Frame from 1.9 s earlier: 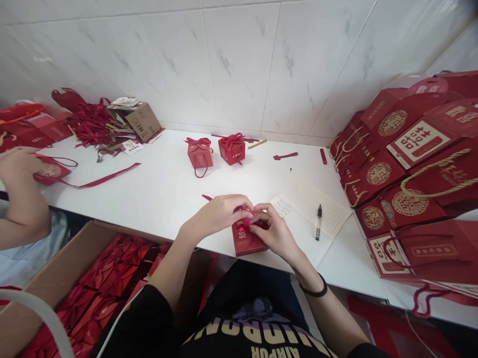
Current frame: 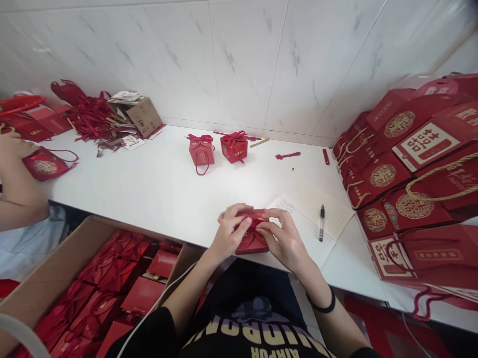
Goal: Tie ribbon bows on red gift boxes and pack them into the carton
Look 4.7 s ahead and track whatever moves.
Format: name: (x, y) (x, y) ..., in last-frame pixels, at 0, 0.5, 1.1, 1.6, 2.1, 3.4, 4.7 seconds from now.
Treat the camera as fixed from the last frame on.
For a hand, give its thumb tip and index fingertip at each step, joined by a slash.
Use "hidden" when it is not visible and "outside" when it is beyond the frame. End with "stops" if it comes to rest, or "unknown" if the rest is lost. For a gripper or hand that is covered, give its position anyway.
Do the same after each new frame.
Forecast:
left hand: (248, 217)/(255, 226) (238, 225)/(239, 230) (239, 234)/(239, 237) (239, 232)/(236, 237) (237, 227)/(235, 234) (252, 225)/(252, 228) (249, 224)/(248, 224)
right hand: (263, 226)/(256, 228) (280, 229)/(272, 233) (263, 229)/(270, 241) (266, 227)/(273, 239) (272, 225)/(277, 235) (261, 200)/(265, 209) (245, 209)/(242, 211)

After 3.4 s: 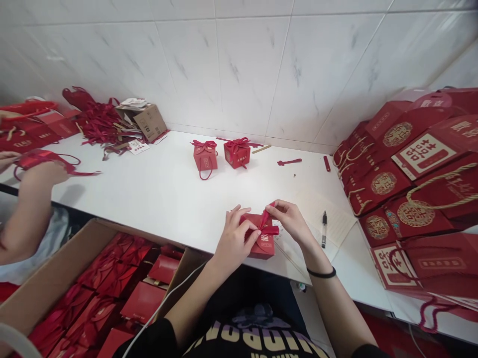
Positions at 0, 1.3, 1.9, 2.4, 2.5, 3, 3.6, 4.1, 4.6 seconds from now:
flat red gift box with ribbon bow: (261, 237) (260, 237) (259, 234) (231, 231) (229, 229) (232, 223) (236, 224) (237, 225) (243, 224)
left hand: (255, 230)/(255, 233) (252, 229)/(251, 229) (253, 228)/(253, 228) (223, 232)/(212, 214) (223, 239)/(211, 220) (220, 227)/(226, 217) (221, 213)/(220, 203) (221, 208)/(218, 207) (224, 218)/(224, 214)
right hand: (265, 205)/(269, 214) (249, 214)/(245, 216) (271, 211)/(268, 210) (246, 250)/(248, 256) (238, 264)/(242, 272) (227, 247)/(218, 243) (235, 255)/(228, 258) (243, 247)/(250, 225) (246, 242)/(261, 210)

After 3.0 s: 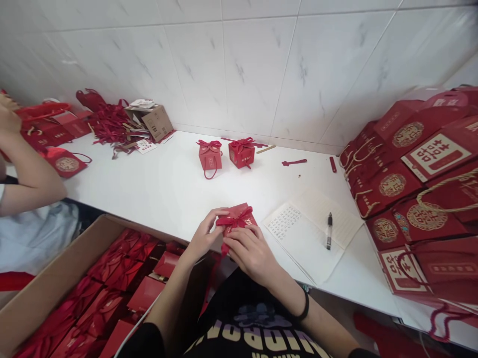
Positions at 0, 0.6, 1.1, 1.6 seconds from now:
flat red gift box with ribbon bow: (236, 221) (239, 222) (240, 223) (247, 222)
left hand: (224, 225)/(229, 215) (225, 211)/(224, 201) (225, 206)/(222, 205) (228, 216)/(228, 211)
right hand: (230, 244)/(222, 240) (238, 252)/(231, 254) (246, 245)/(254, 223) (249, 240)/(265, 209)

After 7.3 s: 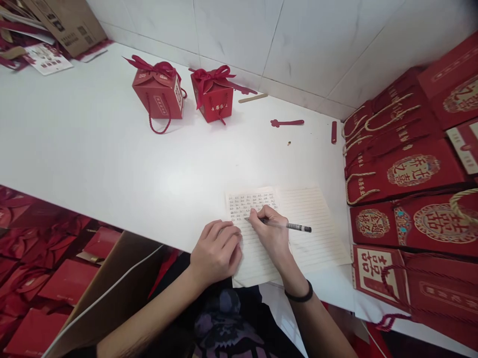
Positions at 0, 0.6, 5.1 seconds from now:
black and clear pen: (282, 224) (282, 223) (335, 236)
left hand: (236, 242)/(241, 240) (237, 242)/(241, 240) outside
right hand: (253, 210)/(262, 226) (254, 211)/(263, 226) (323, 211)/(334, 216)

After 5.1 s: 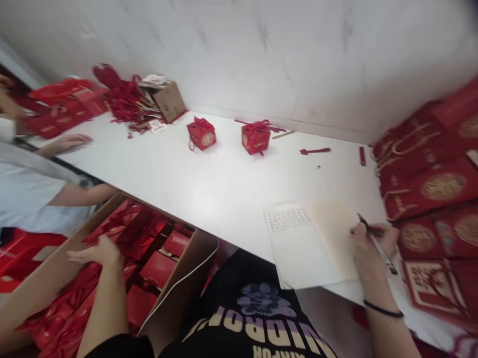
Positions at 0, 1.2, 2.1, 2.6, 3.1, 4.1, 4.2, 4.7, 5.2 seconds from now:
bright red gift box with bow and cord handle: (255, 138) (255, 138) (255, 138) (255, 138) (255, 138) (283, 188) (283, 205) (278, 222) (276, 222)
black and clear pen: (376, 244) (321, 228) (322, 229) (345, 232) (345, 231) (333, 235) (332, 230) (348, 229) (348, 229)
left hand: (125, 225)/(86, 225) (272, 248)/(278, 247) (272, 247)/(278, 248) (272, 247)/(277, 249) (251, 147)/(238, 133) (277, 202)/(278, 163) (277, 220)/(281, 177) (255, 211)/(255, 212) (245, 212)/(237, 222)
right hand: (359, 220)/(373, 227) (298, 219)/(309, 233) (301, 221)/(312, 234) (315, 219)/(329, 236) (316, 213)/(322, 230) (314, 213)/(311, 212) (328, 217)/(324, 207) (308, 224)/(304, 212) (320, 214)/(315, 223)

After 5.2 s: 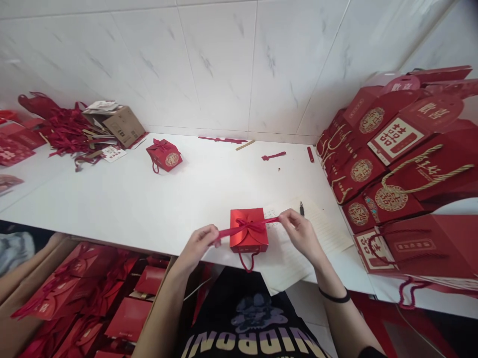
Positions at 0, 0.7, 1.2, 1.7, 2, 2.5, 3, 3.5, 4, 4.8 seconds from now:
bright red gift box with bow and cord handle: (248, 231) (245, 240) (241, 246) (247, 230) (246, 236) (248, 248) stops
left hand: (217, 229)/(211, 240) (193, 162)/(219, 168) (210, 163)/(231, 154) (235, 212)/(239, 206) (235, 226)/(227, 226) (239, 246)/(226, 257) (227, 242)/(220, 242) (207, 243)/(215, 244) (233, 242)/(219, 246) (231, 243)/(220, 247)
right hand: (283, 213)/(283, 222) (316, 156)/(285, 172) (304, 179)/(269, 190) (256, 228)/(265, 234) (262, 233)/(267, 238) (261, 240)/(279, 256) (265, 246)/(272, 254) stops

